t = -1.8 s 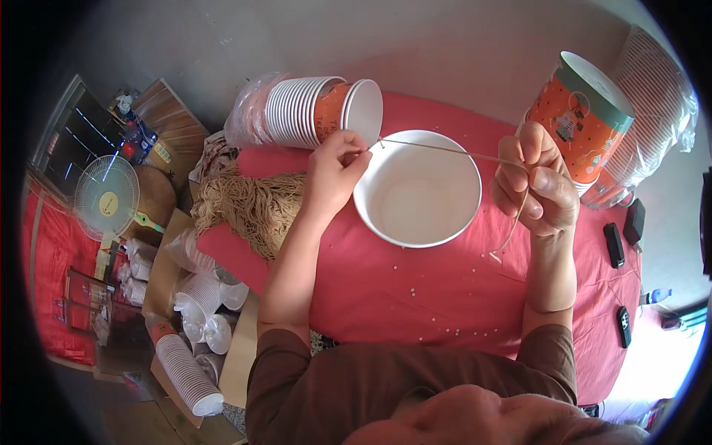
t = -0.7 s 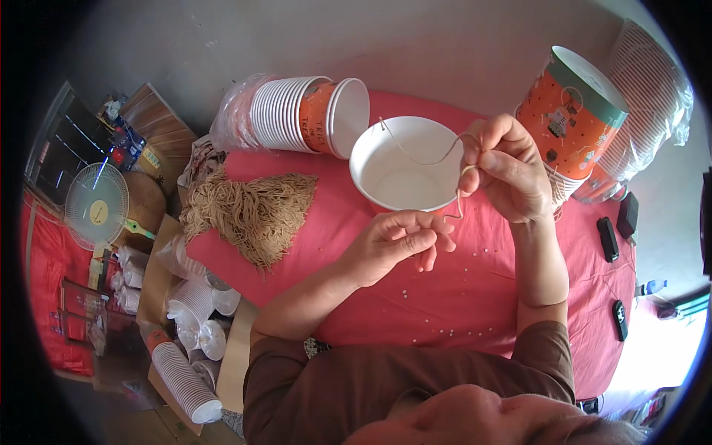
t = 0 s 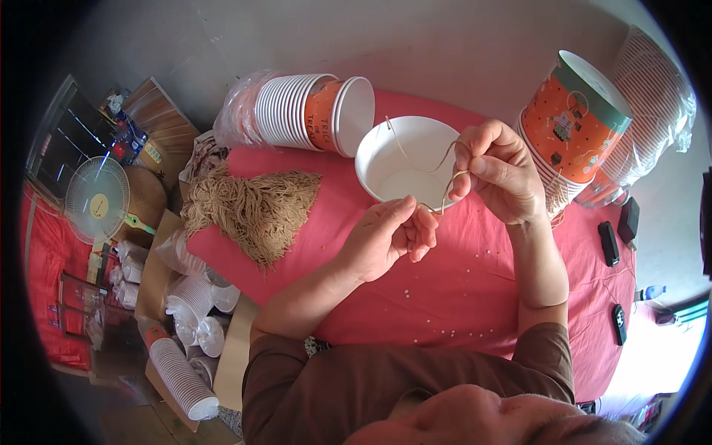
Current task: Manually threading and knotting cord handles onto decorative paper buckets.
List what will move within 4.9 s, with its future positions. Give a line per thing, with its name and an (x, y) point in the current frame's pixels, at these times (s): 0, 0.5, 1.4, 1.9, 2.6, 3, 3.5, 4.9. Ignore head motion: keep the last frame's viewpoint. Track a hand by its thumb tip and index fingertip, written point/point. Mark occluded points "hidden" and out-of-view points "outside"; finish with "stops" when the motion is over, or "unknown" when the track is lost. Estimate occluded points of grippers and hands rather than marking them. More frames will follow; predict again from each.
orange Halloween paper bucket: (409, 166) (409, 166) (409, 166) (409, 166) (425, 156) (443, 149) (445, 152) (434, 161)
tan twine cord: (452, 146) (451, 148) (398, 174) (405, 170) (424, 168) (431, 154) (438, 161) (438, 158)
left hand: (407, 194)/(429, 227) (400, 202)/(416, 218) (394, 206)/(393, 199) (395, 208)/(395, 202) (408, 213)/(408, 204) (396, 210)/(404, 202) (397, 214)/(405, 205) (410, 216)/(406, 210)
right hand: (476, 160)/(479, 148) (481, 148)/(483, 137) (422, 211)/(409, 183) (415, 206)/(410, 201) (455, 192)/(456, 188) (450, 207)/(456, 205) (446, 210)/(454, 208) (419, 215)/(421, 205)

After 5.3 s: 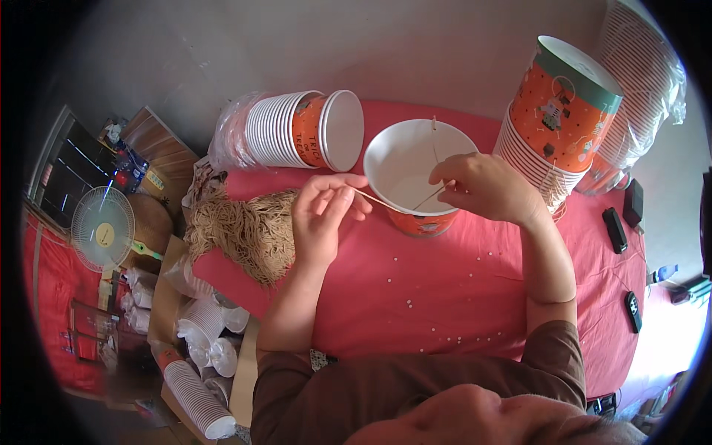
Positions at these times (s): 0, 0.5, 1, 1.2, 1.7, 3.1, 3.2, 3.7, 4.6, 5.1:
tan twine cord: (432, 195) (411, 198) (409, 195) (405, 196) (417, 186) (431, 159) (432, 158) (427, 156) (432, 150) (432, 147)
left hand: (349, 190)/(347, 186) (395, 185)/(398, 182) (391, 200)/(398, 200) (388, 199)/(394, 199) (401, 212)/(405, 205) (403, 215)/(399, 211) (400, 213)/(396, 209) (399, 214)/(394, 207) (383, 204)/(387, 200) (380, 202)/(390, 198)
right hand: (442, 193)/(441, 185) (423, 197)/(422, 188) (426, 182)/(420, 167) (416, 203)/(410, 189) (438, 182)/(439, 175) (413, 206)/(416, 202) (414, 207)/(413, 206) (405, 213)/(421, 211) (409, 207)/(402, 200) (409, 207)/(403, 197)

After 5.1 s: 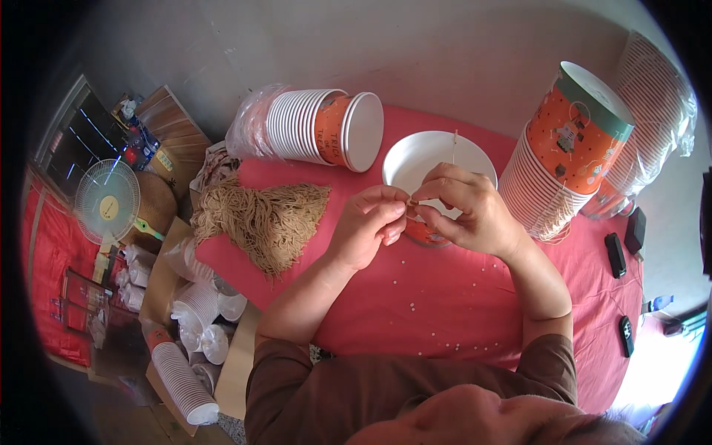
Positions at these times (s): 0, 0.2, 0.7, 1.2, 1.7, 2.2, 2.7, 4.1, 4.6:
tan twine cord: (453, 157) (453, 157) (455, 158) (422, 203) (427, 205) (467, 163) (463, 164) (430, 217) (424, 218)
left hand: (398, 203)/(407, 201) (403, 206)/(410, 201) (410, 211)/(410, 203) (408, 203)/(403, 200) (410, 209)/(407, 206) (421, 221)/(421, 214) (420, 222)/(418, 218) (421, 221)/(418, 216) (416, 226)/(410, 220)
right hand: (426, 211)/(421, 200) (425, 209)/(423, 201) (430, 212)/(429, 203) (441, 208)/(442, 203) (446, 207)/(445, 199) (438, 227)/(439, 213) (436, 222)/(435, 207) (445, 223)/(447, 214) (442, 225)/(443, 214)

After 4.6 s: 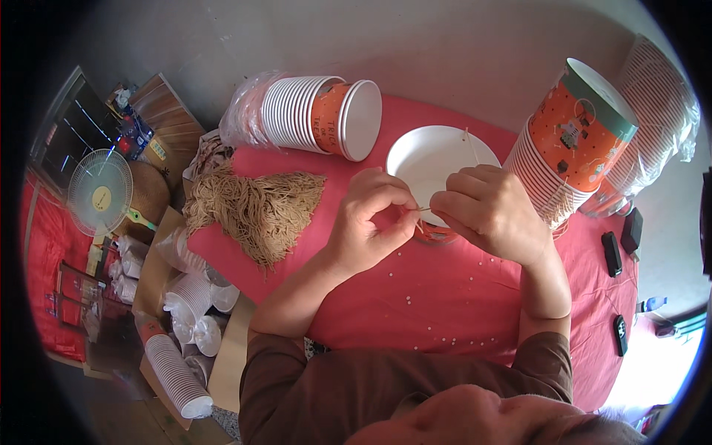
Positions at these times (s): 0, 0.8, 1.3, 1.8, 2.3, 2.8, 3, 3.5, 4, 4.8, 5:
orange Halloween paper bucket: (442, 177) (442, 177) (447, 182) (423, 195) (530, 137) (611, 79) (591, 95) (578, 122) (576, 123) (583, 120) (583, 120)
tan twine cord: (425, 209) (457, 180) (460, 171) hidden hidden hidden hidden hidden hidden hidden hidden
left hand: (416, 217)/(410, 211) (417, 225)/(414, 223) (417, 219)/(411, 207) (372, 157)/(371, 157) (372, 159)/(378, 155) (392, 190)/(392, 186) (392, 191)/(392, 186) (393, 191)/(391, 187) (392, 192)/(391, 187) (389, 192)/(388, 187) (390, 183)/(390, 178)
right hand: (443, 218)/(445, 206) (493, 150)/(500, 148) (493, 155)/(500, 152) (467, 243)/(458, 206) (622, 99)/(605, 72) unknown

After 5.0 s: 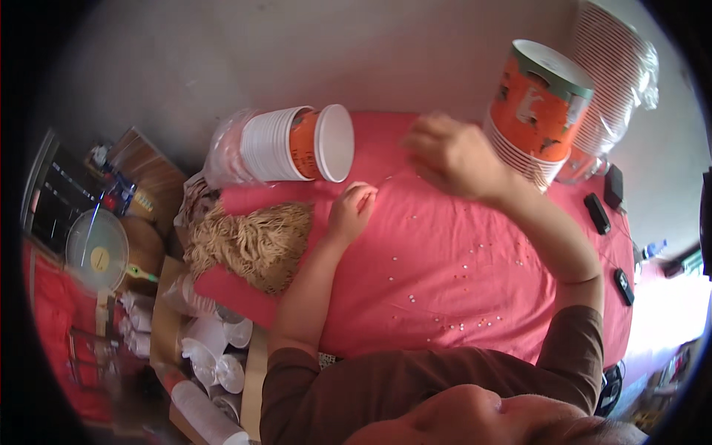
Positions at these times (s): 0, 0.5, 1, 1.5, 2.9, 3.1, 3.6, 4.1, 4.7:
orange Halloween paper bucket: (327, 144) (328, 139) (337, 140) (366, 135) (398, 165) (399, 171) (410, 168) (407, 201) (416, 200)
left hand: (372, 196)/(371, 191) (317, 169)/(279, 151) (324, 169)/(288, 153) (331, 170)/(289, 155) (392, 231)/(358, 160) (395, 216)/(361, 162) (421, 223)/(369, 162) (308, 231)/(305, 226) (286, 225)/(283, 224)
right hand: (418, 159)/(413, 143) (325, 178)/(323, 171) (333, 178)/(332, 168) (376, 174)/(370, 164) (446, 217)/(438, 198) (448, 232)/(439, 218) (430, 234)/(420, 223) (422, 248)/(426, 239) (419, 249)/(419, 239)

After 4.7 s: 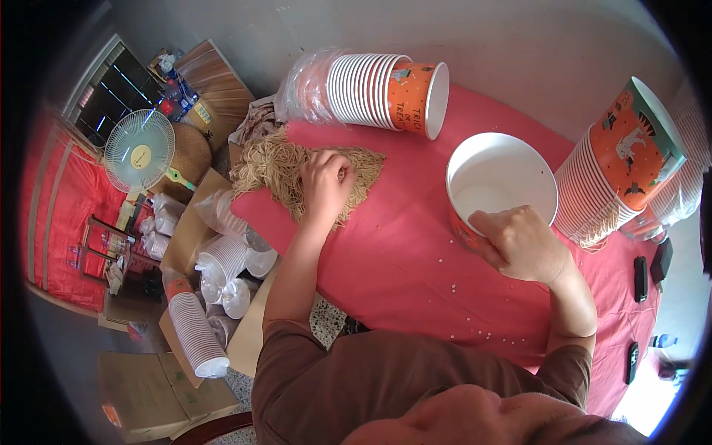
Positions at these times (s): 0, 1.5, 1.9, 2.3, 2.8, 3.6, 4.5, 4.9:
tan twine cord: hidden hidden hidden hidden (417, 247) (365, 221) (364, 221) (478, 188)
left hand: (350, 170)/(347, 168) (335, 175)/(333, 171) (333, 182)/(332, 179) (335, 179)/(333, 177) (474, 314)/(475, 311) (454, 198)/(450, 194) (456, 197)/(452, 193) (457, 207)/(446, 192)
right hand: (484, 241)/(487, 231) (483, 241)/(482, 228) (481, 241)/(482, 228) (480, 240)/(486, 230) (480, 240)/(486, 227) (489, 202)/(490, 197) (474, 192)/(470, 188) (504, 185)/(502, 180)

